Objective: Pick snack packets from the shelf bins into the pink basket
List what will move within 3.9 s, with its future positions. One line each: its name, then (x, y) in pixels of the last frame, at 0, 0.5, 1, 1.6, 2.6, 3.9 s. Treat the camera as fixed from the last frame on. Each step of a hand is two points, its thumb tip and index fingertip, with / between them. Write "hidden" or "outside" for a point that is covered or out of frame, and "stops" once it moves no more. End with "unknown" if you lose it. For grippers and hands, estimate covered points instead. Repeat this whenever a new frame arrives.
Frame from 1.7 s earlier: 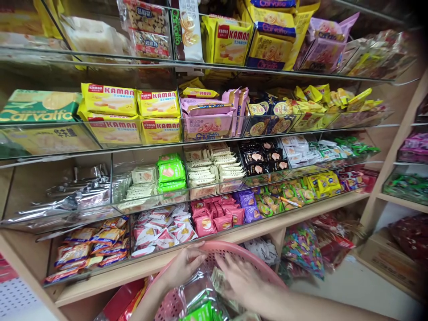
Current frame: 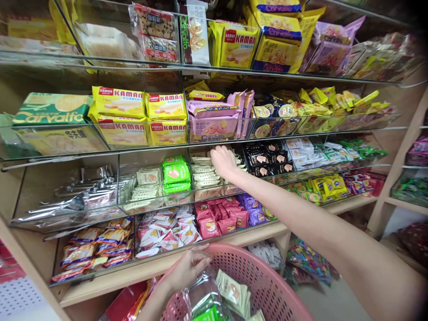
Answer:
pink plastic basket: (231, 287) (231, 288) (232, 288) (233, 299) (232, 313) (232, 288)
small cream snack packet: hidden (209, 163) (204, 168) (201, 165) hidden hidden
right hand: (217, 157)/(213, 158) (208, 163)/(208, 164) (207, 175)/(210, 168) (204, 170)/(206, 157) outside/(241, 314) (212, 175)/(212, 174)

